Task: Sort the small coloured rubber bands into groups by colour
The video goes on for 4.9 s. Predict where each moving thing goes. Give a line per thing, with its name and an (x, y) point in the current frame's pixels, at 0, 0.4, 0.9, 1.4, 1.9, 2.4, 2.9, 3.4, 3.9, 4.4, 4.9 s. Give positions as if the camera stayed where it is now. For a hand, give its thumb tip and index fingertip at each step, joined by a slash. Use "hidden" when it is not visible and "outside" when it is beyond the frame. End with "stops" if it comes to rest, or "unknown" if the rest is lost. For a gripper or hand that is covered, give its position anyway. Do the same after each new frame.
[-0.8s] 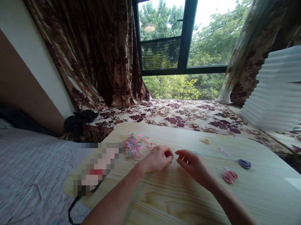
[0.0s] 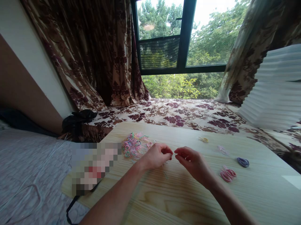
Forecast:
lilac rubber band: (173, 154) (174, 155) (175, 156) (175, 159) (193, 147) (224, 150) hidden hidden hidden hidden hidden
left hand: (171, 155)/(173, 156) (171, 155)/(173, 155) (169, 153)/(173, 155) (172, 158)/(172, 164) (171, 152)/(172, 156) (166, 148)/(167, 151) (159, 144)/(161, 147) (165, 149)/(165, 150) (167, 150)/(167, 152) (171, 154)/(173, 155) (169, 154)/(173, 155)
right hand: (176, 155)/(174, 153) (176, 155)/(174, 156) (179, 157)/(176, 159) (177, 158)/(177, 166) (196, 147)/(194, 149) (228, 149)/(226, 150) (214, 144)/(210, 142) (178, 155)/(173, 156) (178, 154)/(173, 152) (177, 153)/(173, 153) (175, 154)/(173, 156)

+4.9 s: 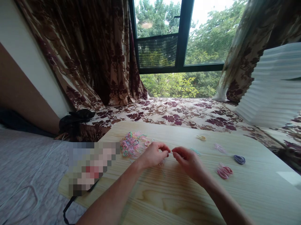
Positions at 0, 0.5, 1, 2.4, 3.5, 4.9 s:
teal rubber band: (171, 152) (172, 153) (172, 154) (183, 161) (191, 151) hidden
left hand: (167, 152)/(171, 153) (168, 152)/(170, 153) (168, 152)/(170, 153) (165, 151)/(166, 155) (162, 151)/(164, 155) (167, 150)/(168, 152)
right hand: (173, 152)/(171, 155) (175, 153)/(175, 160) (175, 154)/(176, 162) (186, 159)/(188, 166) (193, 150)/(197, 157) (200, 145)/(197, 147)

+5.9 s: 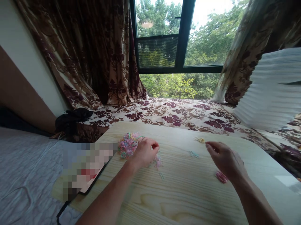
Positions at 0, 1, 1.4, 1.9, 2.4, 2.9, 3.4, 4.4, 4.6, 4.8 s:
teal rubber band: hidden hidden (159, 152) (167, 154) (171, 155) (198, 150) (196, 153) hidden hidden hidden
left hand: (157, 147)/(159, 150) (156, 154)/(158, 156) (158, 150)/(160, 153) (164, 152)/(166, 154) (164, 150)/(163, 154) (163, 150)/(162, 154) (165, 152)/(165, 155) (167, 154)/(169, 156) (166, 155)/(169, 156) (167, 152)/(169, 156)
right hand: (207, 145)/(204, 145) (173, 159)/(170, 162) (173, 158)/(170, 163) (170, 156)/(167, 154) (172, 155)/(170, 160) (200, 149)/(199, 152) (198, 149)/(196, 153) (171, 156)/(171, 165) (173, 156)/(173, 163) (173, 155)/(174, 165)

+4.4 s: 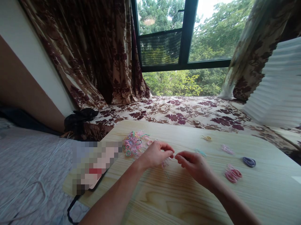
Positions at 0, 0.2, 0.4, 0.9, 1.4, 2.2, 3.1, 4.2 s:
lilac rubber band: (174, 156) (175, 155) (175, 154) (177, 155) (227, 146) (232, 149) (227, 149) hidden
left hand: (172, 152)/(175, 155) (171, 153)/(174, 154) (172, 151)/(174, 154) (174, 153)/(174, 157) (169, 148)/(170, 152) (162, 145)/(163, 148) stops
right hand: (177, 155)/(177, 164) (178, 154)/(179, 162) (179, 154)/(180, 164) (180, 153)/(179, 159) (225, 143)/(224, 146) (235, 146)/(235, 148) (231, 148)/(229, 148) (234, 156)/(235, 164)

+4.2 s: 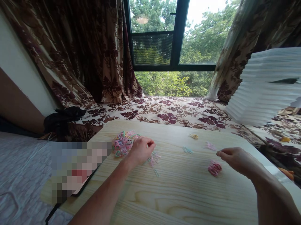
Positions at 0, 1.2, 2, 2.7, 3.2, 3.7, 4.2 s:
teal rubber band: hidden hidden hidden (164, 153) (165, 153) (192, 145) (188, 150)
left hand: (153, 144)/(155, 147) (158, 148)/(158, 151) (165, 151)/(164, 152) (163, 151)/(164, 151) (160, 152)/(163, 152) stops
right hand: (216, 152)/(217, 158) (169, 155)/(166, 158) (165, 154)/(161, 156) (167, 152)/(165, 158) (167, 152)/(166, 159) (195, 145)/(192, 146) (193, 145)/(190, 143)

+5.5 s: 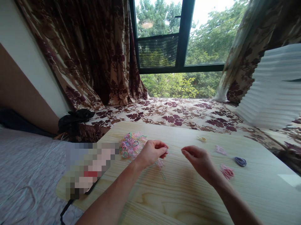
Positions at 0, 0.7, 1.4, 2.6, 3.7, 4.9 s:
small bunch of pastel rubber bands: (166, 151) (168, 152) (169, 153) (170, 157) (172, 158) (168, 155)
teal rubber band: (181, 151) (202, 151) hidden hidden hidden hidden
pale rubber band: hidden hidden hidden (172, 155) (174, 158) (212, 144)
left hand: (168, 149)/(169, 149) (168, 151)/(170, 150) (173, 152)/(172, 151) (178, 159)/(171, 154) (176, 161)/(172, 155) (170, 157)/(170, 154)
right hand: (182, 150)/(181, 153) (205, 148)/(203, 151) (187, 148)/(183, 148) (174, 157)/(170, 159) (176, 158)/(176, 165) (212, 144)/(209, 145)

